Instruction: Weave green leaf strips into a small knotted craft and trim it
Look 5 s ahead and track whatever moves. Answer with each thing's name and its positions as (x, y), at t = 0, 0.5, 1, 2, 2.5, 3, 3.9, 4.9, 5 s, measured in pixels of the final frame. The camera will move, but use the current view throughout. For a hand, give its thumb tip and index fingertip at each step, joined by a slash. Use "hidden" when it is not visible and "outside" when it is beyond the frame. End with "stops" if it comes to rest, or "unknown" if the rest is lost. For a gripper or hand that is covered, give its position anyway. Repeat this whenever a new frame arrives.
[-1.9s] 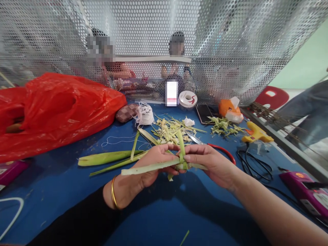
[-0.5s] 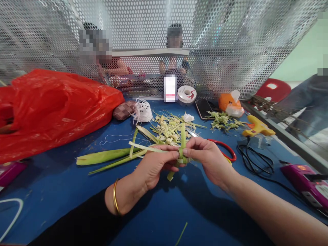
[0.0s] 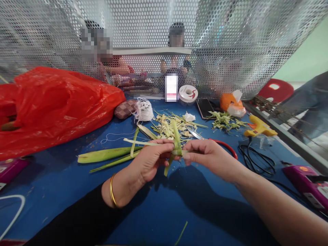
woven green leaf craft: (177, 150) (181, 151) (180, 151) (180, 150) (180, 152) (184, 157) (186, 156) (179, 145) (179, 145)
left hand: (176, 147)/(176, 143) (178, 149)/(176, 145) (179, 147)/(177, 147) (179, 145)/(179, 148) (185, 146)/(179, 151) (189, 158)/(187, 161) (189, 157)/(186, 160) (187, 150)/(185, 146) (185, 150)/(182, 143)
right hand: (180, 156)/(184, 157) (191, 152)/(195, 159) (183, 155)/(186, 161) (183, 153)/(193, 162) (181, 155)/(194, 164) (188, 141)/(192, 148) (186, 142)/(189, 148) (174, 157)/(179, 166) (175, 158)/(181, 168)

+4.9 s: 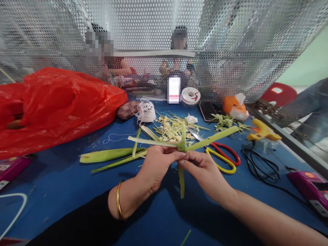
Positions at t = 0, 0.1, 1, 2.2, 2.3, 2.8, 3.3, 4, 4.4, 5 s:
woven green leaf craft: (182, 148) (183, 147) (181, 146) (184, 155) (187, 155) (187, 158) (187, 170) (193, 177) (194, 176) (186, 167)
left hand: (190, 153)/(188, 149) (188, 153)/(185, 146) (188, 150)/(181, 143) (194, 159)/(188, 158) (193, 156)/(193, 162) (195, 161)/(192, 167) (195, 170)/(196, 176) (205, 185)/(204, 191) (203, 175)/(205, 188) (194, 162)/(196, 175)
right hand: (178, 159)/(182, 169) (178, 161)/(184, 171) (188, 147)/(188, 146) (191, 143)/(189, 150) (190, 145)/(188, 151) (190, 145)/(194, 154) (213, 130)/(220, 149) (186, 154)/(193, 164) (186, 152)/(195, 161) (186, 152)/(202, 163)

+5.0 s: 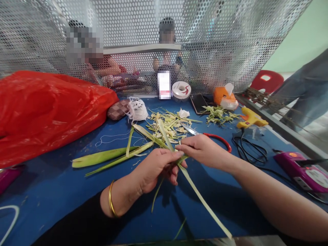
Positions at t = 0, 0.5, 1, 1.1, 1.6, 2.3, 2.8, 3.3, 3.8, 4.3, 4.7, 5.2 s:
woven green leaf craft: (177, 161) (179, 164) (178, 161) (178, 161) (180, 165) (181, 168) (182, 168) (182, 167) (180, 163) (168, 142) (167, 141) (167, 140)
left hand: (184, 154)/(187, 167) (187, 168)/(187, 175) (187, 162)/(187, 169) (186, 164)/(188, 167) (185, 173)/(190, 167) (184, 182)/(193, 170) (184, 183)/(193, 171) (185, 180)/(194, 170) (184, 177)/(192, 165) (174, 146)/(177, 135) (167, 138)/(173, 132) (168, 139)/(173, 131)
right hand: (177, 146)/(192, 155) (180, 140)/(192, 148) (186, 132)/(204, 140) (185, 134)/(199, 144) (189, 149)/(200, 158) (190, 152)/(205, 160) (188, 154)/(199, 163) (188, 154)/(195, 160) (187, 149)/(194, 154) (185, 135)/(186, 137) (175, 155)/(180, 160) (171, 157)/(179, 164)

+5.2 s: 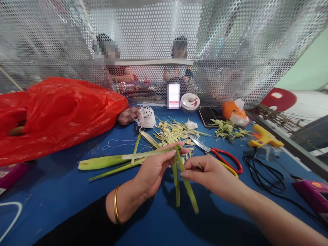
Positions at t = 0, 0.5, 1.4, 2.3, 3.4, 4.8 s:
woven green leaf craft: (177, 152) (176, 153) (179, 156) (179, 163) (173, 168) (178, 166)
left hand: (177, 151)/(183, 144) (181, 152)/(184, 148) (187, 160)/(188, 151) (188, 162)/(189, 166) (178, 151)/(181, 152) (183, 156)/(185, 155)
right hand: (180, 171)/(188, 180) (178, 169)/(186, 179) (191, 164)/(188, 163) (189, 159)/(202, 176) (191, 182)/(180, 174) (184, 165)/(188, 172)

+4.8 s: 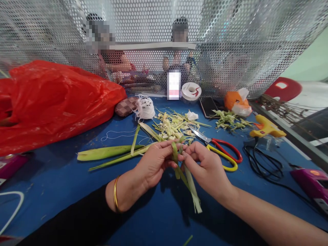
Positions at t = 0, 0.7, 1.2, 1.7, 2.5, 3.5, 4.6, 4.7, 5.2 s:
woven green leaf craft: (177, 156) (174, 154) (171, 150) (172, 155) (177, 149) (179, 149) (174, 151) stops
left hand: (183, 146)/(185, 145) (178, 141)/(181, 142) (178, 143)/(178, 143) (180, 145)/(180, 149) (177, 143)/(181, 139) (181, 146)/(185, 144) (177, 146)/(180, 144) (177, 144)/(180, 141) (176, 144)/(181, 139)
right hand: (184, 155)/(188, 161) (184, 159)/(181, 160) (180, 168)/(170, 162) (177, 178)/(171, 175) (190, 146)/(191, 149) (182, 147)/(183, 152) (184, 161)/(177, 163) (183, 163)/(175, 165) (186, 158)/(180, 160)

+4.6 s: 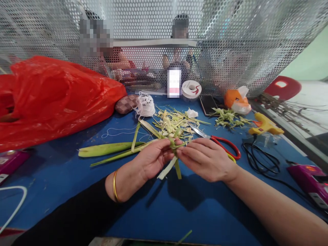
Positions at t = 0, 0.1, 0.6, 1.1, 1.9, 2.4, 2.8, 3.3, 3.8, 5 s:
woven green leaf craft: (174, 147) (173, 146) (173, 145) (174, 146) (176, 147) (182, 150) (183, 150) (184, 153) (182, 149) (184, 155)
left hand: (176, 142)/(179, 140) (177, 141)/(180, 138) (176, 140)/(181, 135) (174, 143)/(181, 137) (178, 144)/(184, 143) (186, 147)/(189, 150) (187, 149)/(191, 150) (191, 152)/(193, 157) (186, 147)/(191, 150) (187, 153)/(192, 158)
right hand: (184, 157)/(177, 158) (182, 158)/(175, 161) (185, 154)/(180, 155) (186, 155)/(180, 157) (185, 151)/(182, 155) (187, 143)/(191, 150) (188, 142)/(193, 150) (188, 146)/(189, 154) (185, 139)/(182, 146) (217, 126)/(192, 139)

